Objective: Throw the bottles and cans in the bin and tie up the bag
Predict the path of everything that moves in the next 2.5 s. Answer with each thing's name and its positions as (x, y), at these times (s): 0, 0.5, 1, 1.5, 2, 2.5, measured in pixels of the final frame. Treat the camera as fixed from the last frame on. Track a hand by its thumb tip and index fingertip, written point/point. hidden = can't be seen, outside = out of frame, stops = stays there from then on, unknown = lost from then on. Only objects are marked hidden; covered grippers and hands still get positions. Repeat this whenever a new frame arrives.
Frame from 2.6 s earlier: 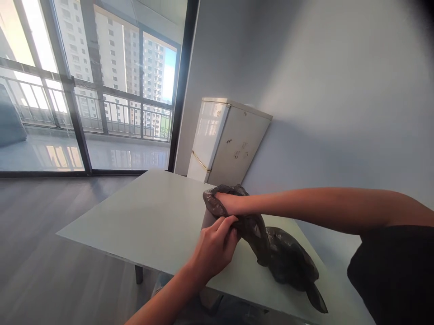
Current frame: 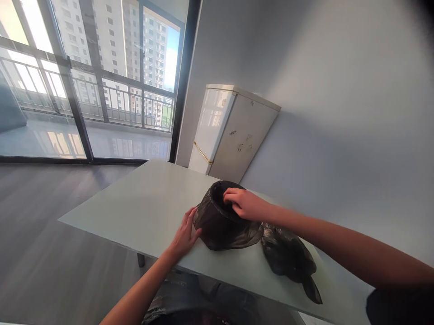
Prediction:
small bin with black liner: (225, 217) (227, 215) (229, 208) (231, 201) (269, 192) (275, 194)
left hand: (198, 227)/(196, 208) (204, 235)/(200, 210) (196, 223)/(198, 213) (195, 218)/(196, 219) (201, 222)/(199, 225) (201, 223)/(199, 226)

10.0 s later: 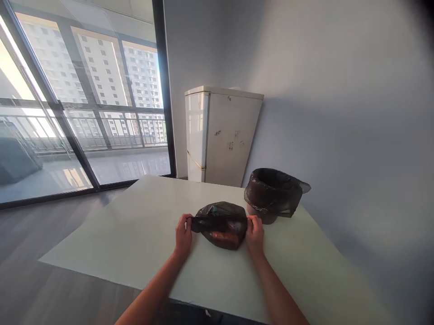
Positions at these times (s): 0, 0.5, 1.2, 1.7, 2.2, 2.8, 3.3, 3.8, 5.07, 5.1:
filled black plastic bag: (222, 225) (222, 224) (212, 225) (213, 227) (213, 227) (212, 227) (213, 227) (216, 228) stops
left hand: (189, 218)/(192, 220) (201, 225)/(203, 224) (165, 218)/(162, 217) (199, 233)/(204, 238) (192, 226)/(194, 217) (201, 230)/(204, 231) (201, 232)/(205, 220) (197, 227)/(199, 226) (199, 234)/(205, 233) (201, 235)/(207, 232)
right hand: (250, 218)/(246, 220) (233, 233)/(227, 227) (246, 221)/(249, 233) (226, 236)/(226, 240) (236, 227)/(240, 238) (237, 227)/(239, 238) (237, 226)/(239, 238) (242, 225)/(246, 237) (255, 223)/(255, 223) (255, 223)/(255, 223)

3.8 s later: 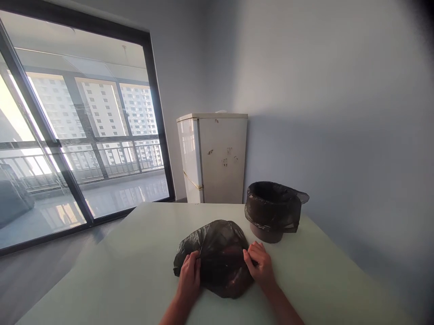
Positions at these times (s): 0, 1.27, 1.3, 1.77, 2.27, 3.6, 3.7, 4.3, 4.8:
clear bottle with teal cap: hidden hidden hidden (202, 239) (198, 243) (142, 252) (141, 252) (148, 217) (150, 218)
left hand: (198, 258)/(201, 256) (201, 267)/(207, 265) (203, 268)/(210, 263) (194, 241)/(194, 232) (193, 247)/(193, 237) (151, 265)/(139, 257) (152, 264)/(141, 260) (158, 228)/(147, 224) (179, 245)/(180, 244)
right hand: (246, 249)/(253, 264) (260, 245)/(260, 245) (260, 245)/(260, 245) (255, 247)/(255, 248) (253, 248)/(252, 251) (252, 250)/(252, 251) (251, 250)/(252, 251) (251, 248)/(252, 250) (251, 243)/(251, 250)

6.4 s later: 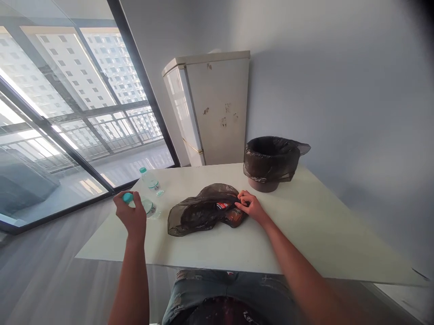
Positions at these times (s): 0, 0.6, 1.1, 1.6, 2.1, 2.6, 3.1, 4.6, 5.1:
filled black plastic bag: (207, 209) (206, 209) (209, 209) (212, 207) (210, 207) (209, 208) (218, 209) (210, 211) (213, 210)
clear bottle with teal cap: (142, 206) (134, 204) stops
orange soda can: (222, 206) (222, 206) (222, 206) (225, 204) (227, 203) (225, 206) (200, 212) (178, 188) (176, 185)
left hand: (137, 193)/(130, 192) (148, 205)/(129, 205) (150, 211)/(141, 208) (223, 208)/(222, 202) (226, 200)/(223, 199) (229, 211)/(224, 203) (199, 216)/(190, 198) (185, 193)/(177, 191) (180, 192)/(176, 189)
right hand: (236, 203)/(249, 207) (236, 203)/(249, 207) (237, 202)/(243, 204) (239, 200)/(242, 208) (233, 211)/(241, 209) (234, 209)/(239, 208) stops

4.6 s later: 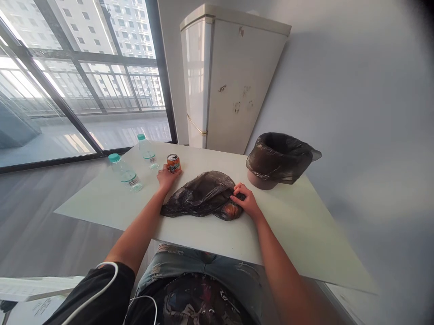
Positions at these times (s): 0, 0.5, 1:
left hand: (180, 172)/(172, 168) (178, 169)/(173, 166) (226, 204)/(228, 199)
right hand: (231, 196)/(235, 198) (230, 196)/(236, 197) (243, 194)/(248, 195)

